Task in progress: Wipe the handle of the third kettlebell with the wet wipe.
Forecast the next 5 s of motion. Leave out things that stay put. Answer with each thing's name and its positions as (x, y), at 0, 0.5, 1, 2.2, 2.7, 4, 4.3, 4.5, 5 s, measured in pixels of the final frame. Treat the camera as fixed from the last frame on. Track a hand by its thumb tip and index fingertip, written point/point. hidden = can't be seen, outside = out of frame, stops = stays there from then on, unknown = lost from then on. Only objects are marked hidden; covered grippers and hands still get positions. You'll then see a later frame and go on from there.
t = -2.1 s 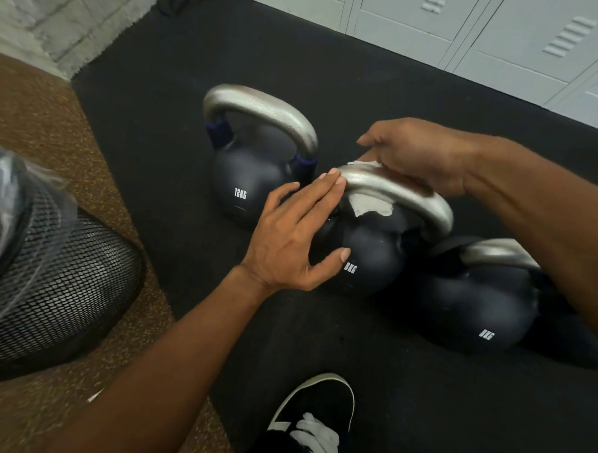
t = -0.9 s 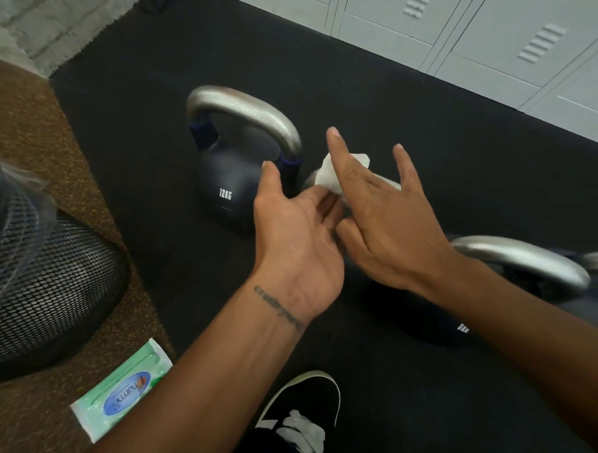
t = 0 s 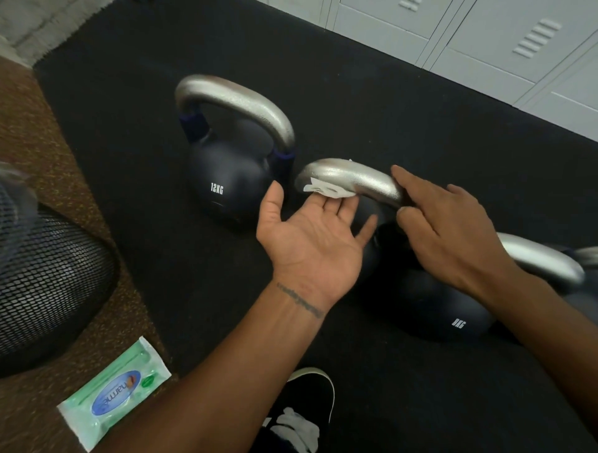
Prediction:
white wet wipe: (328, 189) (325, 193) (326, 197) (330, 191) (313, 164) (320, 174) (324, 162) (336, 159) (317, 168)
left hand: (289, 178)/(345, 171) (280, 190)/(341, 177) (282, 189)/(343, 176) (316, 193)/(315, 183) (305, 165)/(321, 152) (339, 202)/(312, 164) (315, 136)/(335, 156) (346, 115)/(329, 188) (367, 193)/(336, 168)
right hand: (405, 205)/(392, 168) (358, 253)/(390, 182) (356, 261)/(390, 185) (353, 263)/(389, 185) (347, 262)/(388, 184) (351, 259)/(390, 184) stops

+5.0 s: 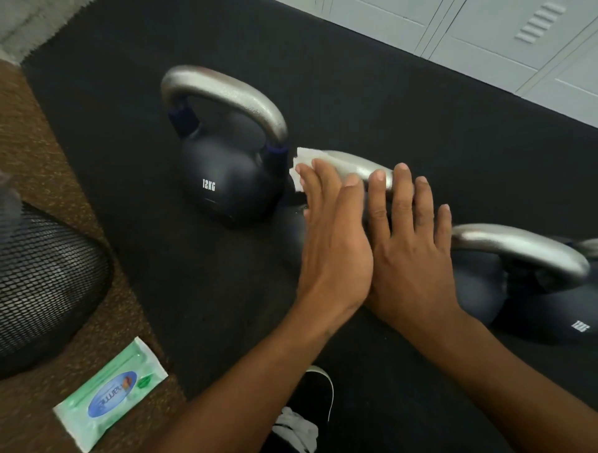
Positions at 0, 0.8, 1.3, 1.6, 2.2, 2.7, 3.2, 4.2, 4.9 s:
white wet wipe: (308, 161) (347, 151) (359, 157) (364, 155) (380, 194) (394, 172) (394, 177) (425, 210) (316, 147)
left hand: (360, 186)/(329, 161) (307, 177)/(349, 150) (305, 190)/(346, 169) (319, 178)/(352, 160) (343, 215)/(381, 185) (358, 178)/(370, 169) (305, 184)/(323, 162) (329, 207)/(330, 162) (279, 196)/(274, 162)
right hand: (349, 257)/(383, 177) (363, 260)/(383, 178) (374, 274)/(412, 195) (385, 267)/(408, 186) (455, 221)/(467, 155) (405, 153)/(390, 178) (373, 248)/(379, 193) (420, 216)/(408, 204) (315, 103)/(310, 160)

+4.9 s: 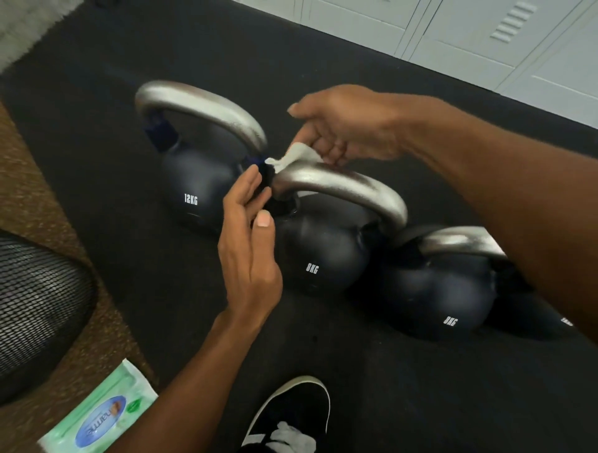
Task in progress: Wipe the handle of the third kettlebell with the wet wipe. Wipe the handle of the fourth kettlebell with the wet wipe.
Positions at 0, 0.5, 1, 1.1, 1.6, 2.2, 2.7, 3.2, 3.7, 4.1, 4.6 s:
white wet wipe: (296, 158) (273, 186) (269, 169) (268, 168) (284, 199) (294, 197) (303, 201) (295, 193) (300, 118) (243, 129) (240, 138)
left hand: (260, 211)/(254, 176) (245, 213)/(263, 193) (233, 212)/(281, 206) (232, 210)/(283, 202) (253, 195)/(314, 177) (262, 188)/(317, 174) (287, 195)/(308, 190) (286, 189)/(302, 185) (230, 137)/(237, 107) (218, 150)/(217, 101) (201, 144)/(213, 95)
right hand: (292, 114)/(291, 171) (255, 152)/(267, 177) (278, 208)/(290, 201) (279, 205)/(266, 187) (376, 168)/(350, 137) (367, 231)/(366, 166) (367, 235)/(367, 172) (302, 189)/(297, 183) (311, 114)/(309, 118) (227, 156)/(230, 126) (233, 93)/(227, 114)

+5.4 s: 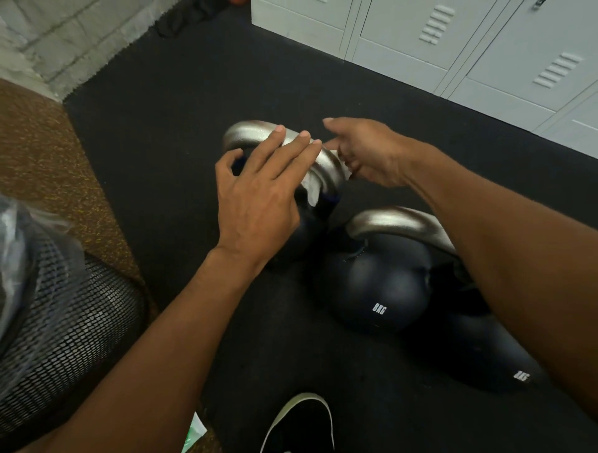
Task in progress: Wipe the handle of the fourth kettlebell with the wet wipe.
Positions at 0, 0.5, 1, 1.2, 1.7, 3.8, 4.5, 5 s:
white wet wipe: (315, 188) (347, 162) (342, 166) (341, 167) (338, 170) (335, 173) (336, 158) (335, 156)
left hand: (284, 177)/(309, 137) (303, 185)/(308, 142) (285, 180)/(310, 138) (285, 180)/(310, 138) (284, 182)/(309, 136) (290, 184)/(306, 139) (283, 185)/(308, 139) (295, 194)/(310, 144)
right hand: (327, 123)/(312, 169) (325, 153)/(318, 153) (341, 102)/(320, 160) (347, 96)/(321, 156) (343, 93)/(326, 156) (360, 98)/(334, 138) (358, 85)/(321, 151) (339, 84)/(313, 152)

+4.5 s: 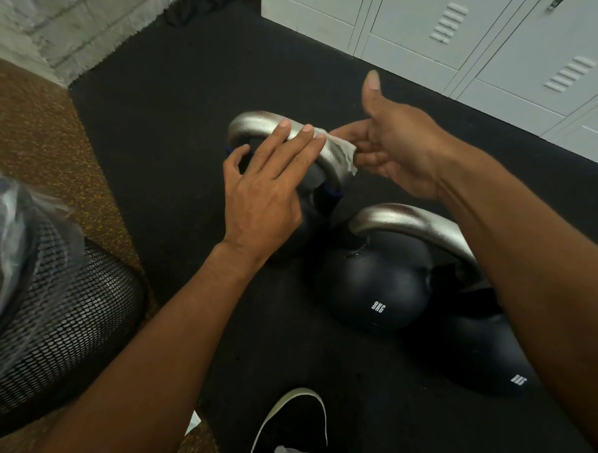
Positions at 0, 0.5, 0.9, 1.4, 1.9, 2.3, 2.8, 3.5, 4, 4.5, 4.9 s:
white wet wipe: (341, 153) (340, 151) (317, 175) (331, 152) (324, 134) (305, 164) (321, 144) (313, 134) stops
left hand: (286, 178)/(314, 132) (298, 188)/(315, 137) (286, 189)/(303, 138) (289, 189)/(289, 162) (289, 173)/(289, 124) (274, 169)/(291, 123) (273, 165)/(289, 123) (276, 164)/(288, 123) (272, 169)/(288, 126) (266, 184)/(281, 142) (261, 156)/(281, 113)
right hand: (366, 79)/(326, 146) (347, 78)/(317, 147) (313, 80)/(295, 173) (359, 75)/(321, 140) (335, 68)/(307, 142) (326, 79)/(294, 163) (328, 116)/(306, 135) (307, 173)/(312, 141) (314, 170)/(315, 140) (310, 181)/(313, 147) (321, 185)/(317, 150)

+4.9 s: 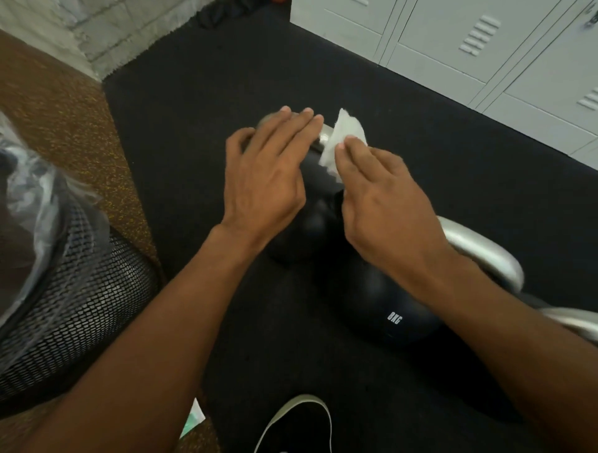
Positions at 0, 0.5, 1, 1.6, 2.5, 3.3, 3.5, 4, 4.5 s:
white wet wipe: (342, 137) (330, 132) (316, 132) (317, 138) (316, 134) (319, 137) (315, 142) (325, 160) (330, 169)
left hand: (288, 156)/(311, 115) (275, 150)/(301, 115) (269, 150)/(302, 119) (276, 160)/(300, 116) (272, 171)/(294, 116) (303, 147)/(336, 138) (289, 135)/(326, 131) (288, 151)/(339, 144) (275, 147)/(348, 148)
right hand: (346, 189)/(344, 153) (339, 110)/(324, 140) (328, 138)/(320, 127) (322, 175)/(322, 135) (318, 157)/(324, 121) (340, 137)/(318, 127) (381, 147)/(363, 142) (380, 158)/(369, 152) (389, 158)/(381, 142)

